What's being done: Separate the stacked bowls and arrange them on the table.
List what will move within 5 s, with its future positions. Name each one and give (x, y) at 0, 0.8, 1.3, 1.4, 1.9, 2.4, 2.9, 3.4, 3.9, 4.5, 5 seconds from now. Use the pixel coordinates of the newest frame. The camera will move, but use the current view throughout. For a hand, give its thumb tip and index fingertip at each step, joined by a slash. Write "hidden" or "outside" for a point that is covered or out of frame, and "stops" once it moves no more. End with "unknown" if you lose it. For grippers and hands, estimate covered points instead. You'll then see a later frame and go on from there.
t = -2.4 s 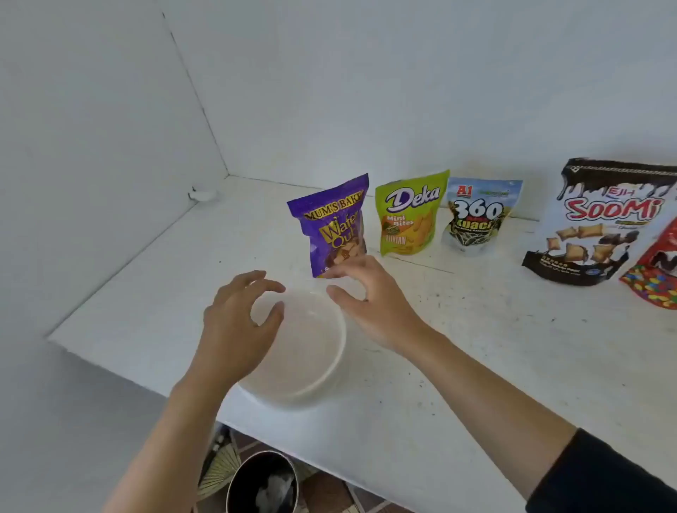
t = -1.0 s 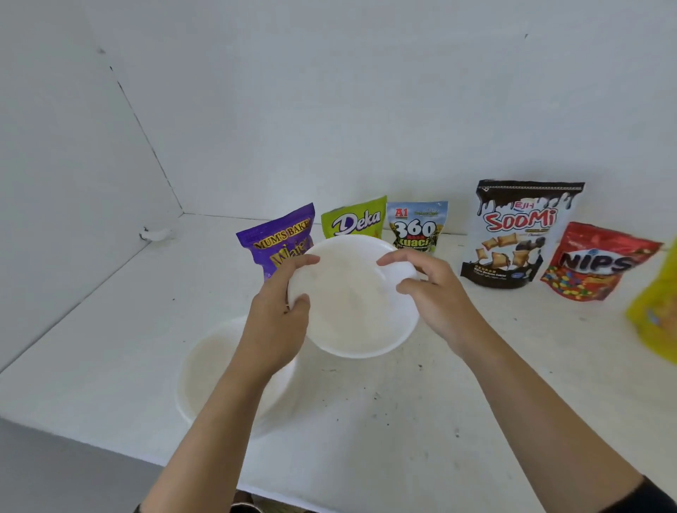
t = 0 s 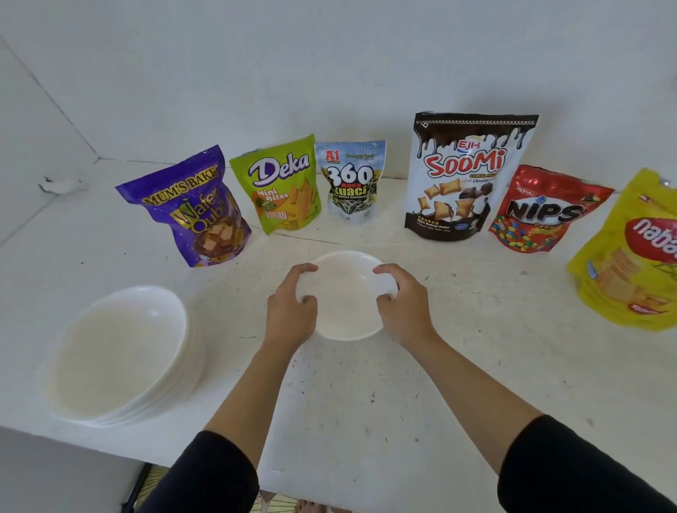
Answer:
shallow white bowl: (116, 352) (116, 352) (123, 348) (124, 348) (143, 259) (408, 243) (486, 290) (473, 290) stops
left hand: (306, 297)/(317, 266) (72, 332)/(74, 311) (71, 377)/(82, 338) (68, 374)/(81, 334) (79, 278)/(83, 224) (345, 255)/(367, 202) (442, 299)/(451, 260) (450, 289)/(444, 262) (420, 236)/(420, 219) (97, 314)/(103, 296) (73, 364)/(84, 324)
right hand: (387, 300)/(373, 271) (120, 322)/(118, 305) (183, 337)/(163, 303) (188, 336)/(163, 304) (218, 263)/(176, 213) (466, 251)/(451, 202) (540, 301)/(519, 257) (520, 302)/(504, 260) (469, 240)/(463, 212) (200, 279)/(188, 267) (177, 322)/(155, 294)

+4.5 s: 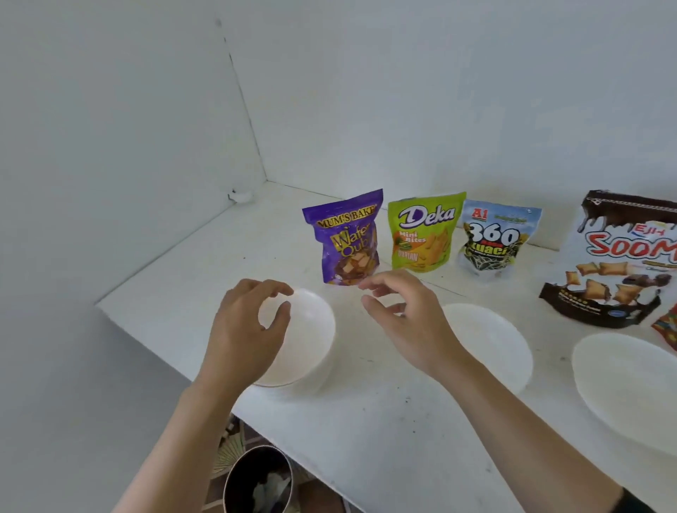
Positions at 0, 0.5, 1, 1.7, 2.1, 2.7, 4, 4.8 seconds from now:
shallow white bowl: (484, 347) (484, 347) (484, 347) (484, 347) (470, 348) (499, 352) (506, 338) (506, 338)
shallow white bowl: (291, 337) (283, 336) (263, 310) (371, 291) (379, 297) (409, 309) (402, 302) (402, 302)
left hand: (284, 304)/(292, 291) (242, 336)/(258, 308) (223, 308)/(246, 281) (328, 277)/(350, 250) (340, 299)/(349, 265) (370, 312)/(383, 286) (334, 275)/(340, 268) (212, 322)/(232, 287)
right hand: (365, 298)/(359, 286) (321, 327)/(311, 299) (301, 312)/(292, 280) (419, 298)/(409, 267) (482, 326)/(476, 303) (538, 353)/(518, 319) (404, 287)/(398, 279) (303, 319)/(293, 286)

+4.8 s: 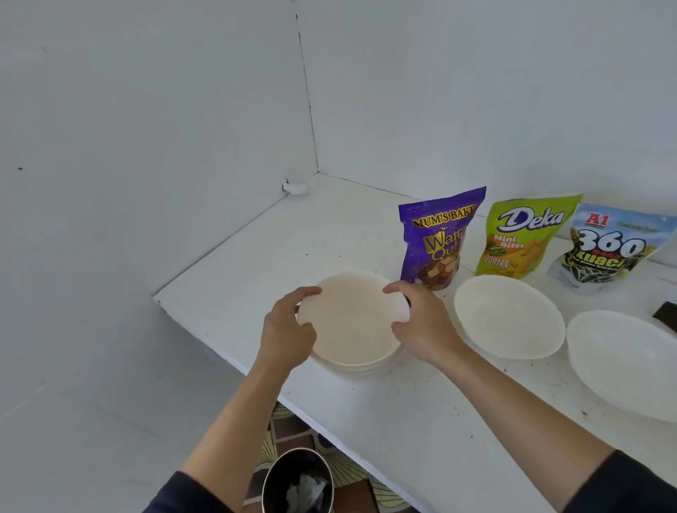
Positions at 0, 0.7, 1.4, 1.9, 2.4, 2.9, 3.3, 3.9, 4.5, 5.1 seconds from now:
deep white bowl: (352, 318) (371, 300) (530, 421) (502, 424) (494, 425) stops
deep white bowl: hidden (371, 338) (371, 338) (371, 338) (371, 338) (359, 325) (359, 326) (361, 316) (551, 297) outside
left hand: (299, 326)/(320, 288) (312, 303)/(339, 254) (447, 391)/(489, 353) (434, 397)/(467, 357) (397, 311)/(411, 294) (333, 315)/(335, 300) (301, 333)/(325, 309) (304, 324)/(337, 291) (457, 283)/(504, 243) (648, 498)/outside
right hand: (399, 328)/(384, 291) (433, 317)/(409, 266) (586, 441)/(561, 390) (546, 445)/(525, 392) (464, 323)/(459, 305) (402, 327)/(394, 309) (410, 322)/(393, 305) (413, 313)/(394, 291) (624, 301)/(596, 266) outside

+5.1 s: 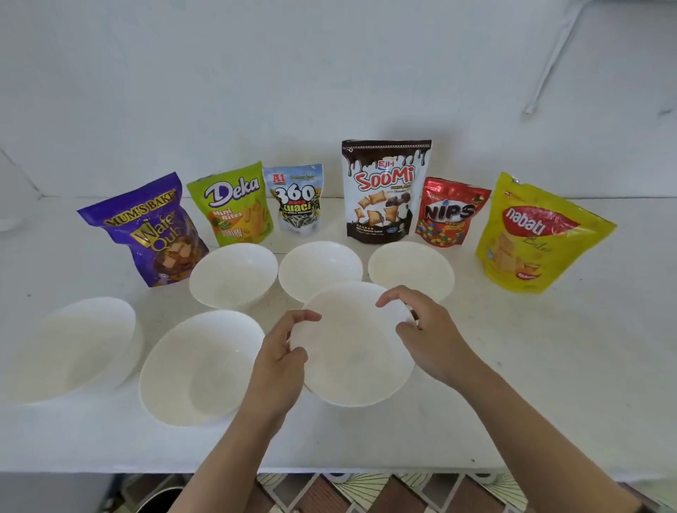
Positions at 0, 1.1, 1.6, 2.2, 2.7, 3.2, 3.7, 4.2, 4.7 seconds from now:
deep white bowl: (353, 344) (321, 364) (316, 355) stops
deep white bowl: (72, 350) (72, 350) (72, 350) (72, 350) (82, 348) (79, 266) (281, 254) (438, 325) (444, 357)
left hand: (297, 360)/(320, 317) (291, 374)/(298, 338) (255, 379)/(269, 357) (58, 327)/(68, 322) (44, 368)/(39, 335) (14, 299)/(8, 245) (227, 265)/(241, 211) (384, 336)/(413, 282) (421, 385)/(428, 336)
right hand: (407, 327)/(377, 306) (358, 346)/(346, 332) (316, 321)/(311, 312) (130, 312)/(126, 304) (114, 338)/(120, 319) (138, 263)/(110, 226) (326, 257)/(302, 205) (495, 311)/(451, 269) (499, 355)/(466, 317)

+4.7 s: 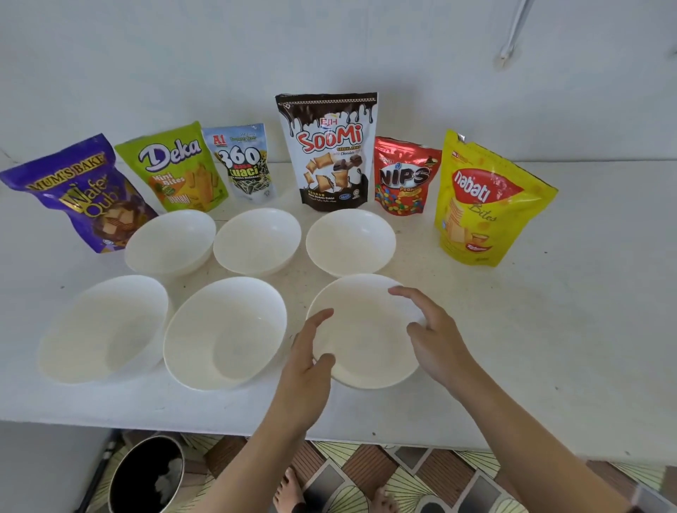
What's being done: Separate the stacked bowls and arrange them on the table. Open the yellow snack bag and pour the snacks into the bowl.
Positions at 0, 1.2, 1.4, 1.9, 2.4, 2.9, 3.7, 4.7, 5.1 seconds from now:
deep white bowl: (365, 330) (348, 335) (348, 335) (348, 335) (348, 335) (348, 335) (348, 335) hidden hidden
yellow Nabati snack bag: (486, 201) (486, 201) (486, 201) (478, 209) (472, 213) (448, 202) (134, 195) (42, 270) (45, 272)
left hand: (327, 357)/(338, 309) (299, 345)/(305, 322) (309, 289)/(318, 282) (465, 165)/(467, 137) (476, 165)/(479, 148) (463, 121)/(466, 112) outside outside outside
right hand: (417, 331)/(386, 290) (373, 289)/(368, 274) (384, 268)/(379, 253) (518, 179)/(519, 161) (527, 203)/(515, 174) (522, 150)/(520, 134) (104, 111)/(87, 95) outside outside

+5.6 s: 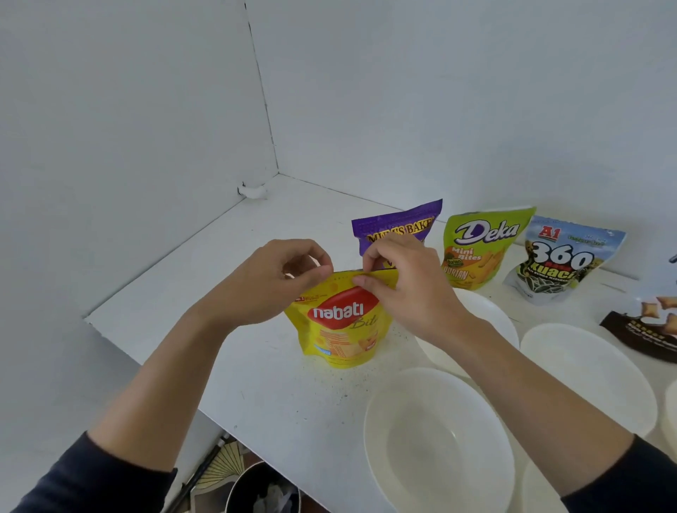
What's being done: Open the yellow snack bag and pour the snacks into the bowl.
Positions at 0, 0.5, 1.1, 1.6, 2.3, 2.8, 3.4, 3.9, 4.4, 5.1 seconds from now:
yellow Nabati snack bag: (343, 317) (341, 317) (335, 317) (335, 318) (339, 318) (340, 320) (349, 320) (352, 319) (357, 318) (417, 271)
left hand: (328, 268)/(330, 276) (344, 264)/(342, 280) (340, 271)/(343, 287) (344, 273)/(342, 288) (346, 280)/(337, 286) (345, 279)/(339, 289) (326, 260)/(312, 269) (330, 253)/(315, 266) (317, 261)/(336, 278) (354, 280)/(339, 261)
right hand: (351, 276)/(365, 271) (359, 270)/(368, 272) (347, 278)/(357, 277) (349, 280)/(358, 281) (354, 287)/(361, 285) (353, 281)/(362, 279) (374, 309)/(385, 307) (363, 325)/(376, 325) (362, 284)/(366, 283) (487, 226)/(482, 235)

